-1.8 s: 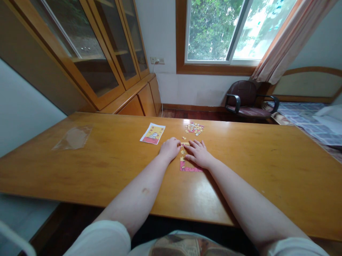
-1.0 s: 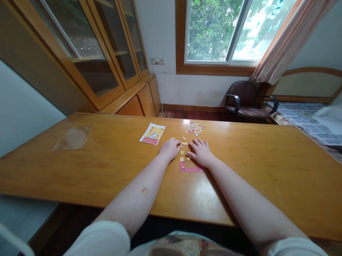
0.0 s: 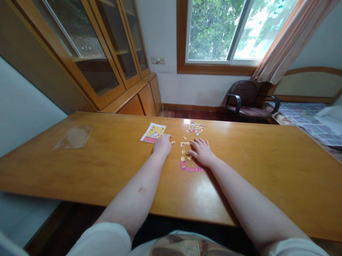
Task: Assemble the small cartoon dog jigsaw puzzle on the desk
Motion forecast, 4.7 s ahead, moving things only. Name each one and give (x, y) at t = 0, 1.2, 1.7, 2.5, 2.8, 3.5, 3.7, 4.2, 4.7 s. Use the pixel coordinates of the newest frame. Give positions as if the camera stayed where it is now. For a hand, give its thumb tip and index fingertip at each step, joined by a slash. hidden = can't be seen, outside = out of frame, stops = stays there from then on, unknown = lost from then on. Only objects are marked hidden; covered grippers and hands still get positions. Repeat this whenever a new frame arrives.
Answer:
yellow jigsaw piece: (173, 142) (179, 147) (182, 147) stops
left hand: (168, 140)/(172, 138) (178, 148)/(179, 146) (182, 148)/(182, 147) (182, 148)/(183, 146) (181, 147)/(183, 146) (182, 147)/(184, 148) (182, 148)/(183, 148) (178, 144)/(180, 144) (177, 143)/(179, 143)
right hand: (189, 150)/(191, 142) (187, 154)/(185, 150) (188, 152)/(186, 149) (185, 157)/(184, 148) (185, 157)/(183, 148) (188, 152)/(187, 149) (189, 152)/(187, 149) (192, 144)/(191, 144) (185, 140)/(181, 140)

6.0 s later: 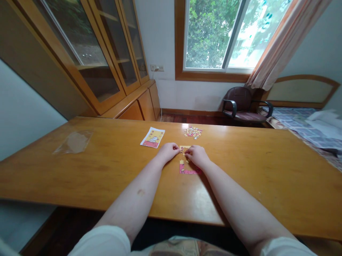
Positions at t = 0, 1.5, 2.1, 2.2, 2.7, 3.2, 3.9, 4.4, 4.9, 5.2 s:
left hand: (180, 151)/(179, 151) (178, 151)/(178, 152) (177, 155)/(177, 155) (177, 155)/(177, 155) (179, 152)/(180, 152) (179, 153)/(179, 152) (180, 154)/(180, 150) (183, 158)/(183, 157) (182, 157)/(182, 157) (180, 156)/(180, 156)

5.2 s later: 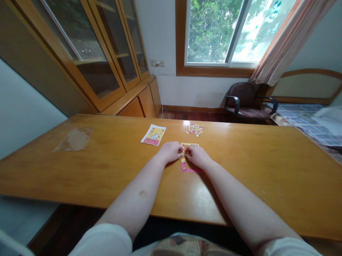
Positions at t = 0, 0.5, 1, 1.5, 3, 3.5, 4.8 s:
yellow jigsaw piece: (189, 160) (189, 160) (189, 160) (189, 160) (188, 154) (186, 153) (183, 156)
left hand: (181, 154)/(181, 153) (181, 154)/(179, 153) (180, 152)/(179, 153) (182, 154)/(183, 152) (185, 154)/(185, 155) (181, 151)/(181, 154) (182, 162)/(181, 155)

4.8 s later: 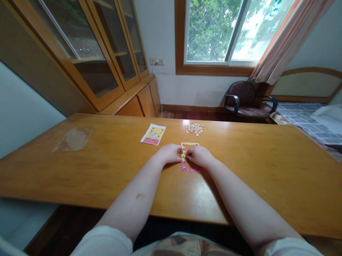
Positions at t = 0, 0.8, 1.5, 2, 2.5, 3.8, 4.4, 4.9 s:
left hand: (182, 162)/(182, 155) (182, 161)/(182, 155) (182, 161)/(182, 155) (181, 159)/(183, 153) (182, 154)/(182, 146) (179, 141)/(179, 140) (173, 130)/(172, 134) (180, 132)/(180, 134)
right hand: (187, 156)/(186, 157) (188, 156)/(186, 157) (187, 158)/(183, 159) (192, 150)/(188, 150) (197, 145)/(195, 145) (206, 139)/(203, 138) (203, 136)/(199, 133) (202, 136)/(200, 133)

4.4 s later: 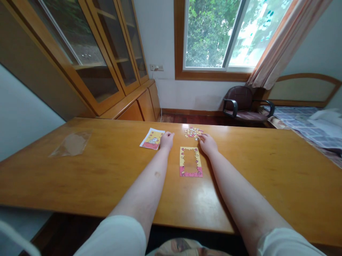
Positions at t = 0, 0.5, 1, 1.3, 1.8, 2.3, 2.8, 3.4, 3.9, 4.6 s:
left hand: (172, 134)/(171, 138) (179, 137)/(179, 139) (185, 141)/(185, 136) (184, 142)/(184, 136) (185, 143)/(185, 137) (186, 143)/(187, 140) (190, 147)/(190, 142) (187, 144)/(188, 140) (186, 140)/(183, 134) (186, 142)/(186, 136)
right hand: (202, 140)/(198, 137) (201, 141)/(199, 137) (203, 141)/(198, 140) (204, 142)/(199, 140) (202, 140)/(198, 141) (194, 141)/(193, 139) (191, 142)/(192, 139) (199, 137)/(196, 139) (195, 139)/(194, 139) (199, 136)/(197, 140)

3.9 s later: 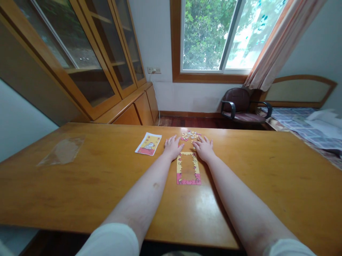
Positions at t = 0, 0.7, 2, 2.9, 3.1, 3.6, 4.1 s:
left hand: (184, 144)/(181, 138) (184, 146)/(184, 140) (181, 147)/(187, 146) (180, 147)/(184, 147) stops
right hand: (193, 143)/(192, 142) (197, 140)/(196, 143) (187, 147)/(188, 140) (187, 147)/(185, 141) (189, 145)/(186, 144) (195, 138)/(193, 136) (191, 139)/(189, 137)

